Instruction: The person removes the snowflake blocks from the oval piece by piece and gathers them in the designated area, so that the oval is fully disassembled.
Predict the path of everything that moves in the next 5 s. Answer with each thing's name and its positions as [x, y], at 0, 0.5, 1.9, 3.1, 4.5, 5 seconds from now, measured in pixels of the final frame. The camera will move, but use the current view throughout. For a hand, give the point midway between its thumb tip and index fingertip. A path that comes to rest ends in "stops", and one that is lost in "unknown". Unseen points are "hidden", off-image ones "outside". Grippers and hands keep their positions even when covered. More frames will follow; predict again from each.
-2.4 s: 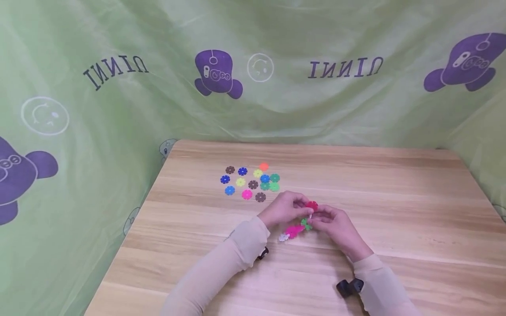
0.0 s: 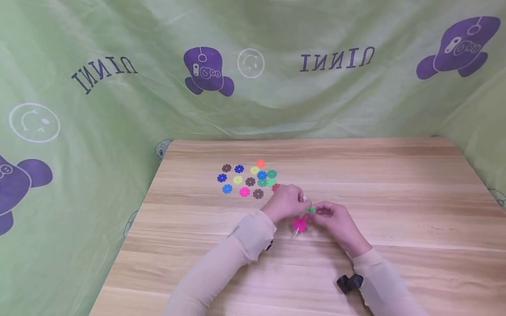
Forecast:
white snowflake block: [305, 199] [302, 198] [268, 190] stops
light green snowflake block: [311, 209] [310, 209] [313, 208] [307, 201] [285, 179] [286, 175]
pink snowflake block: [304, 219] [304, 218] [309, 217] [306, 212] [314, 215] [318, 216]
pink snowflake block: [300, 226] [299, 226] [305, 226] [304, 221] [312, 224] [316, 225]
white snowflake block: [296, 232] [295, 233] [302, 234] [305, 230] [312, 232] [316, 235]
left hand: [306, 207] [306, 208] [274, 192] [309, 204] [284, 181] [285, 175]

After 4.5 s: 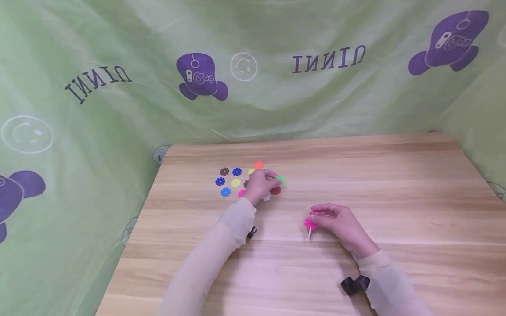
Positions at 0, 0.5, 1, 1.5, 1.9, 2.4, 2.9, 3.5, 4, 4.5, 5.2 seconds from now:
pink snowflake block: [311, 215] [315, 216] [314, 215] [311, 209] [310, 209] [307, 203] [296, 192] [276, 180] stops
pink snowflake block: [310, 224] [313, 225] [312, 225] [309, 222] [312, 218] [312, 214] [310, 215] [311, 214] [312, 215] [305, 213] [301, 214]
white snowflake block: [310, 233] [314, 235] [313, 234] [310, 229] [315, 230] [313, 226] [314, 228] [316, 227] [316, 228] [310, 226] [304, 221]
left hand: [281, 182] [282, 176] [281, 175] [312, 210] [312, 216] [311, 210] [299, 198] [277, 183] [282, 180] [291, 193] [304, 220]

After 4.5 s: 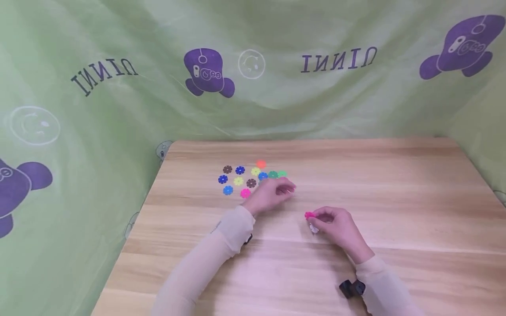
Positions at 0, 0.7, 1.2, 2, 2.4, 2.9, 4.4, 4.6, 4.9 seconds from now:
pink snowflake block: [309, 215] [305, 216] [305, 217] [301, 211] [301, 211] [277, 192] [294, 188] stops
white snowflake block: [314, 228] [308, 223] [309, 223] [309, 218] [308, 217] [320, 218] stops
left hand: [295, 193] [308, 222] [307, 221] [302, 218] [302, 215] [279, 196] [296, 190] [302, 196] [319, 214]
right hand: [309, 220] [307, 222] [307, 224] [305, 220] [305, 219] [317, 218] stops

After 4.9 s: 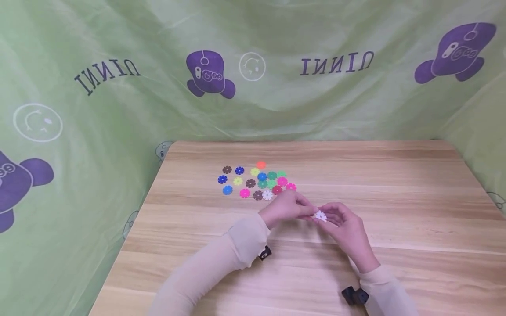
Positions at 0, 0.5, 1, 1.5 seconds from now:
white snowflake block: [320, 216] [319, 217] [305, 195] hidden
left hand: [317, 213] [321, 216] [305, 193] unknown

